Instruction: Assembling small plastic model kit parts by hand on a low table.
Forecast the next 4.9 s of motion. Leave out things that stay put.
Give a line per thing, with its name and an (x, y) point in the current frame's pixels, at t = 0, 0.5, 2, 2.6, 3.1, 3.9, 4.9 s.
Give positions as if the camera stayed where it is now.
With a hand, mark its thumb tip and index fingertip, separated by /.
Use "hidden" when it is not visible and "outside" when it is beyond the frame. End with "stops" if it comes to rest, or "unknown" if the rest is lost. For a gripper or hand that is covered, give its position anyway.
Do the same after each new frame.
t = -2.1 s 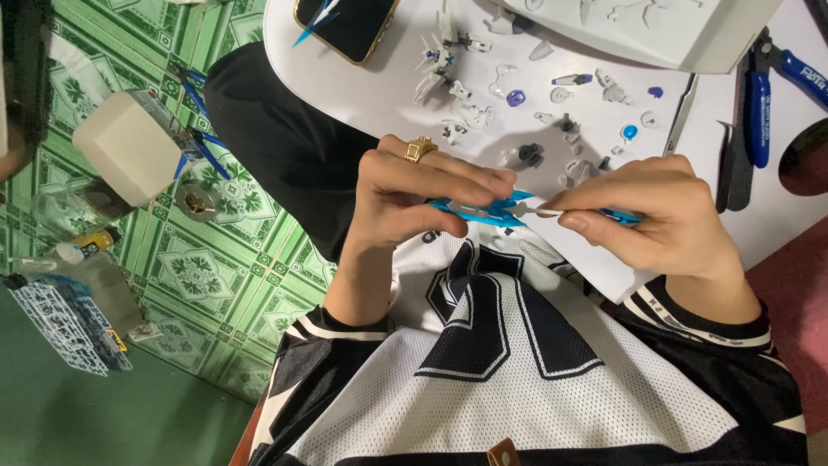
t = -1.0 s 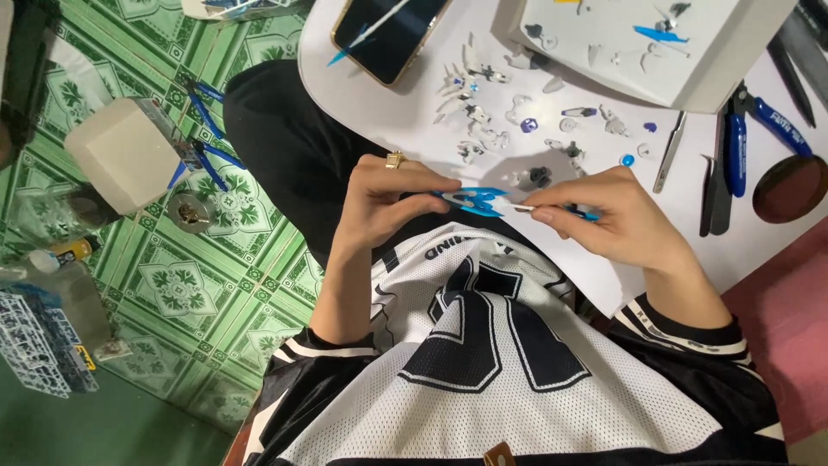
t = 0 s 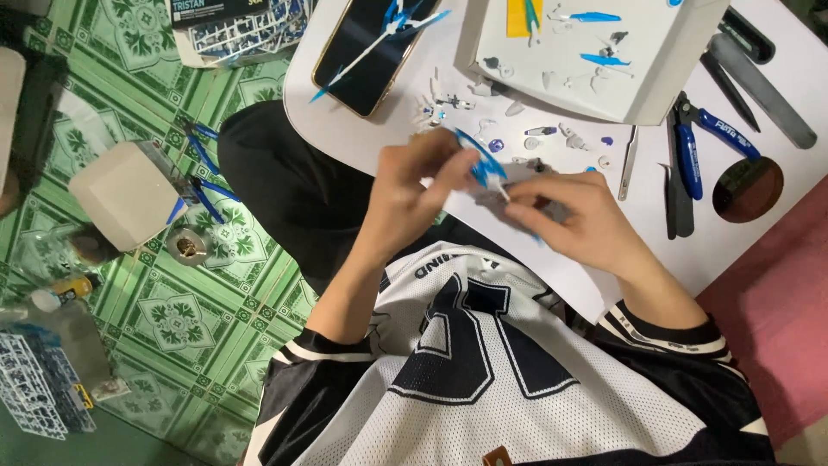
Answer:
blue and white model trident: (497, 185) (511, 227) (497, 176) (488, 166) (499, 159) (505, 187) (518, 207)
left hand: (479, 159)/(471, 161) (515, 189)/(505, 207) (488, 180)/(491, 159) (482, 177)/(490, 148) (472, 189)/(467, 161) (500, 187)/(507, 180) (505, 211)/(518, 201)
right hand: (517, 202)/(512, 197) (525, 197)/(538, 226) (533, 163)/(536, 178) (525, 163)/(524, 174) (546, 149)/(539, 161) (519, 186)/(521, 200) (521, 208)/(531, 235)

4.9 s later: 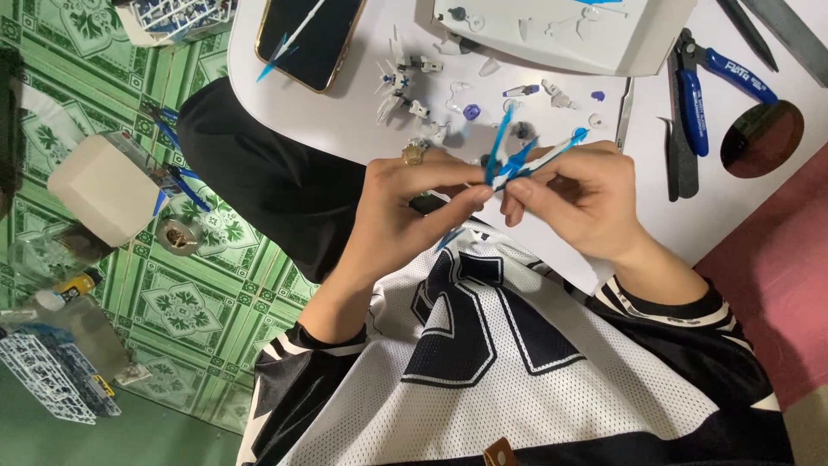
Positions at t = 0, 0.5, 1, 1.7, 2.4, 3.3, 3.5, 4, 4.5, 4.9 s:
blue and white model trident: (497, 185) (482, 183) (478, 159) (297, 62) (279, 12) (269, 26) stops
partly built white robot figure: (402, 83) (402, 83) (402, 83) (402, 83) (402, 83) (369, 111) (376, 102) (378, 94) (423, 113) (423, 113)
left hand: (483, 189)/(496, 177) (487, 192)/(488, 174) (473, 164)/(472, 147) (299, 87)/(296, 66) (328, 44)/(300, 8) (372, 133)/(361, 74) (362, 114)/(378, 68) (389, 115)/(411, 76) (378, 135)/(417, 104) (255, 206)/(249, 196)
right hand: (504, 181)/(517, 210) (515, 158)/(514, 195) (495, 154)/(490, 183) (636, 73)/(624, 63) (635, 34)/(632, 19) (651, 31)/(647, 22) (644, 53)/(637, 34) (463, 157)/(447, 136) (495, 139)/(490, 126) (565, 26)/outside

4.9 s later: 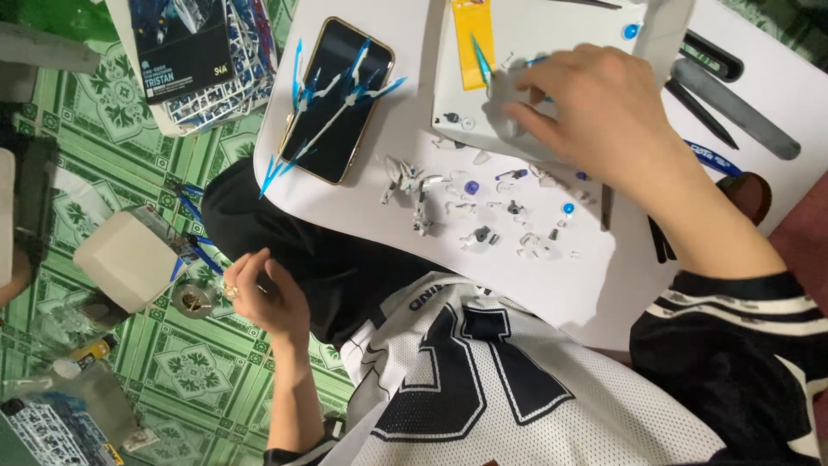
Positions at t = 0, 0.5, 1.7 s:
clear blue blade piece with white base: (483, 63) (537, 52) (485, 44)
left hand: (271, 260)/(267, 252) (298, 250)/(295, 238) (301, 250)/(300, 238)
right hand: (520, 108)/(528, 84) (543, 97)/(547, 93) (523, 43)/(519, 32)

